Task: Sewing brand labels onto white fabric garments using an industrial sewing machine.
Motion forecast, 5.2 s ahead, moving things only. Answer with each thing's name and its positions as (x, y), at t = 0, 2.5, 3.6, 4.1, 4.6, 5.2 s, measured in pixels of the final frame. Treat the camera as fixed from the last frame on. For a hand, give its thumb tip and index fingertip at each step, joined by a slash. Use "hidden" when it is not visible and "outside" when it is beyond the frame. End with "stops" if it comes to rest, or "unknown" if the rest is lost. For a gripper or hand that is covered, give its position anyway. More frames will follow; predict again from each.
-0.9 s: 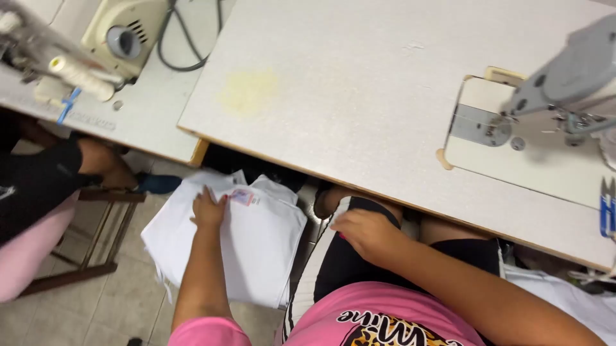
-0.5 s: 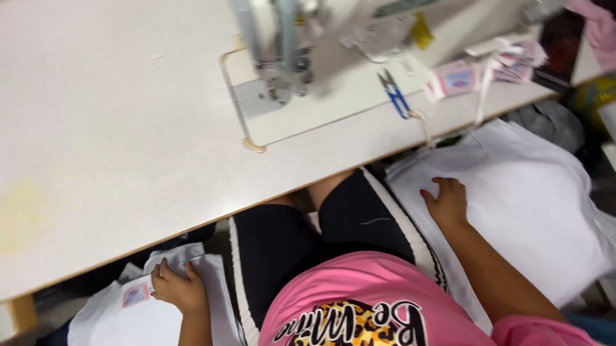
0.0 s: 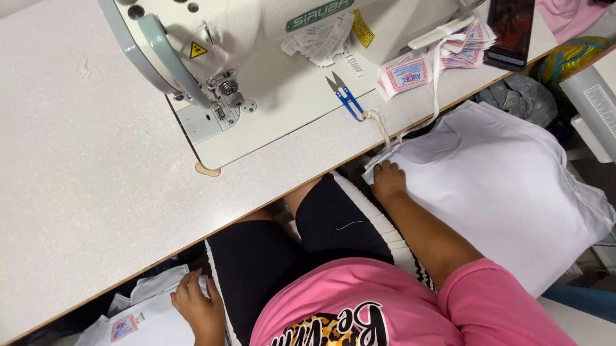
white sleeveless shirt: (501, 187) (200, 219) (139, 239) (176, 217) (131, 211) (163, 211)
left hand: (208, 281)/(199, 272) outside (233, 164)/(209, 131) (207, 114)/(205, 111) (232, 140)/(237, 138) (149, 83)/(155, 80)

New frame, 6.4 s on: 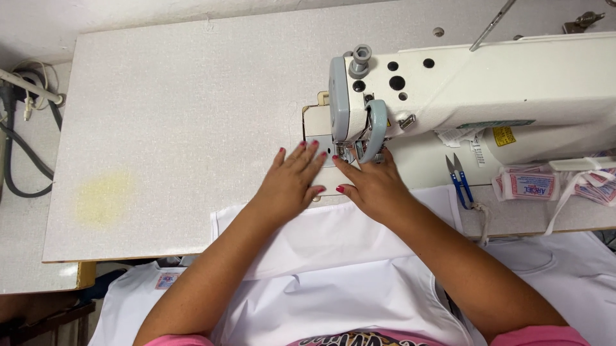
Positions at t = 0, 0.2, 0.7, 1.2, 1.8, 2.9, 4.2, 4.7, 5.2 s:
white sleeveless shirt: (332, 269) (334, 273) (342, 269) (332, 244) (323, 235) (324, 231) (324, 231) (324, 231) (334, 244)
pink and blue brand label: hidden hidden hidden hidden (527, 182) (352, 268) (342, 247) (338, 248) (322, 176)
left hand: (324, 187)/(327, 157) (318, 143)/(307, 114) (330, 205)/(326, 174) (323, 183)/(311, 145) (375, 314)/(393, 284) (333, 247)/(359, 243) (336, 246)/(339, 237) (336, 244)/(336, 243) (326, 168)/(326, 164)
right hand: (341, 184)/(333, 158) (343, 187)/(336, 159) (352, 212)/(361, 177) (359, 166)/(365, 139) (532, 195)/(524, 186) (372, 249)/(361, 259) (347, 250)/(345, 236) (350, 242)/(344, 241) (354, 185)/(344, 177)

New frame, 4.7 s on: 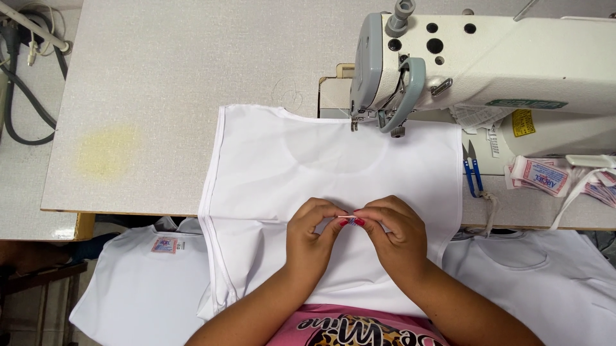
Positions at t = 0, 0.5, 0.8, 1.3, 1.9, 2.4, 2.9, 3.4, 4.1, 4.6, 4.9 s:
white sleeveless shirt: (332, 202) (341, 218) (335, 214) (335, 212) (336, 209) (338, 211) (342, 203) stops
pink and blue brand label: (349, 218) (335, 150) (335, 148) (335, 144) (335, 136) stops
small white size tag: hidden hidden hidden hidden hidden hidden hidden (373, 199) (362, 211) (364, 205) (366, 201)
left hand: (346, 216)/(346, 214) (339, 143)/(338, 139) (341, 139)/(342, 132) (330, 171)/(326, 148) (330, 164)/(328, 138) (332, 167)/(328, 138) (349, 238)/(352, 222) (368, 222)/(368, 200) (358, 215)/(362, 194) (360, 208)/(357, 208) (362, 201)/(356, 201)
right hand: (360, 215)/(355, 213) (368, 160)/(359, 150) (356, 164)/(346, 156) (362, 165)/(345, 152) (362, 161)/(348, 147) (424, 119)/(432, 135) (494, 110)/(490, 116) (387, 212)/(382, 208) (368, 210)/(363, 208) (367, 209)/(364, 202) (369, 199)/(369, 190)

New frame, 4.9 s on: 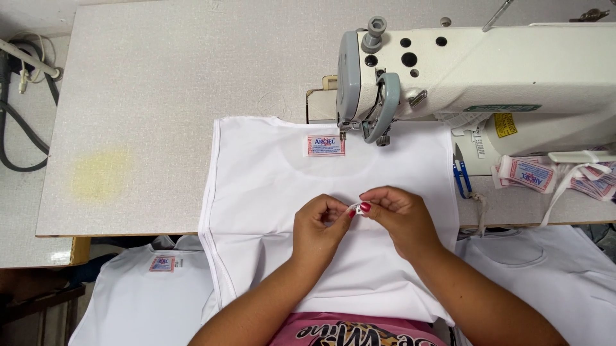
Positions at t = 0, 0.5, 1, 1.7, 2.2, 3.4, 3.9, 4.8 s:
small white size tag: (358, 208) (351, 175) (360, 152) (349, 149) (347, 148) (351, 140) stops
left hand: (353, 208)/(349, 209) (344, 176)/(340, 161) (332, 163)/(337, 151) (342, 171)/(341, 149) (340, 172)/(340, 151) (338, 180)/(340, 152) (337, 179)/(341, 154) (337, 170)/(335, 144)
right hand: (361, 206)/(360, 196) (362, 175)/(359, 168) (370, 150)/(373, 146) (350, 142)/(350, 136) (356, 143)/(366, 140) (532, 170)/(576, 150) (544, 175)/(576, 153) (545, 186)/(580, 153)

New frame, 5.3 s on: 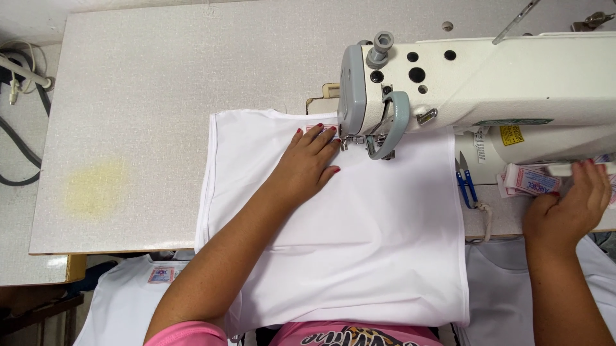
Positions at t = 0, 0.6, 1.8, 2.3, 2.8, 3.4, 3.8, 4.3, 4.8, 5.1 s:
white sleeveless shirt: (333, 217) (332, 221) (335, 221) (354, 226) (352, 238) (353, 233) stops
pink and blue brand label: (322, 133) (326, 148) (328, 148) (335, 160) (343, 189) (348, 175) (354, 172) (345, 178) (351, 177) (351, 176)
blue thread snips: (464, 180) (464, 180) (464, 180) (464, 180) (464, 180) (477, 190) (493, 169) stops
left hand: (337, 169)/(338, 144) (338, 186)/(338, 162) (340, 185)/(347, 156) (357, 197)/(358, 164) (360, 226)/(364, 191) (355, 206)/(347, 174) (359, 202)/(352, 171) (334, 170)/(341, 170) (334, 176)/(337, 173) (334, 175)/(338, 172)
right hand: (560, 199)/(575, 165) (561, 200)/(561, 169) unknown

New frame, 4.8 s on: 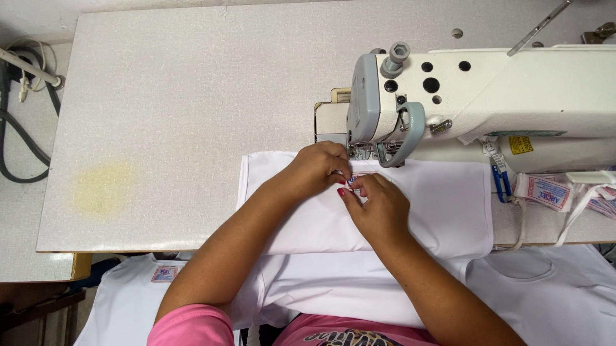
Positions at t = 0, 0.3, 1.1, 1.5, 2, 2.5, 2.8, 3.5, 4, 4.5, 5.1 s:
white sleeveless shirt: (364, 240) (364, 240) (363, 241) (363, 241) (363, 242) (362, 242) (364, 241) (363, 240) (363, 239) (365, 240) (377, 230)
pink and blue brand label: (361, 184) (361, 183) (359, 181) (359, 181) (359, 181) (358, 181) (360, 181) (360, 180) (359, 179) (356, 181) (367, 156)
left hand: (344, 181)/(347, 179) (344, 181)/(348, 178) (341, 173)/(345, 176) (334, 183)/(342, 181) (329, 186)/(340, 181) (331, 179)/(341, 178) (343, 175)/(343, 175) (343, 171)/(342, 172) (346, 170)/(344, 175) (330, 192)/(344, 178) (343, 173)/(357, 160)
right hand: (346, 192)/(355, 190) (350, 191)/(357, 190) (350, 193)/(348, 189) (353, 199)/(347, 192) (353, 206)/(347, 197) (349, 202)/(345, 188) (344, 195)/(351, 185) (352, 189)/(353, 186) (349, 191)/(347, 188) (355, 205)/(344, 189) (366, 188)/(354, 164)

